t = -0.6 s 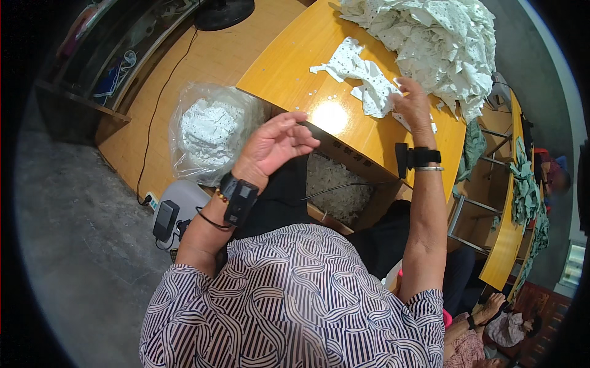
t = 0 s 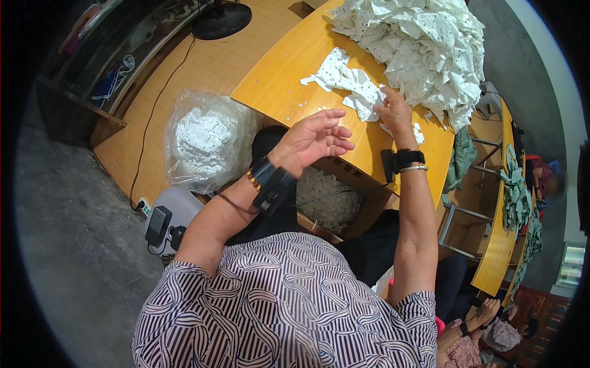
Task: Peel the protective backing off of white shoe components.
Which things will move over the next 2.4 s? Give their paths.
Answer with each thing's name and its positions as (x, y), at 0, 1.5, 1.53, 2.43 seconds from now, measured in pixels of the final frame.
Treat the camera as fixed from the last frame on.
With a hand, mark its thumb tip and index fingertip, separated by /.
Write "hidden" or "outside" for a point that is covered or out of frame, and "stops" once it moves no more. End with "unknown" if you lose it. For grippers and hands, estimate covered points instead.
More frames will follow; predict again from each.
white dotted shoe component: (363, 93) (346, 110) (346, 109) (314, 133)
left hand: (333, 119)/(345, 117) (337, 116)/(344, 121) (334, 116)/(342, 120) (298, 118)/(314, 119)
right hand: (379, 102)/(381, 94) (357, 118)/(360, 121) (358, 117)/(362, 120) (325, 169)/(324, 161)

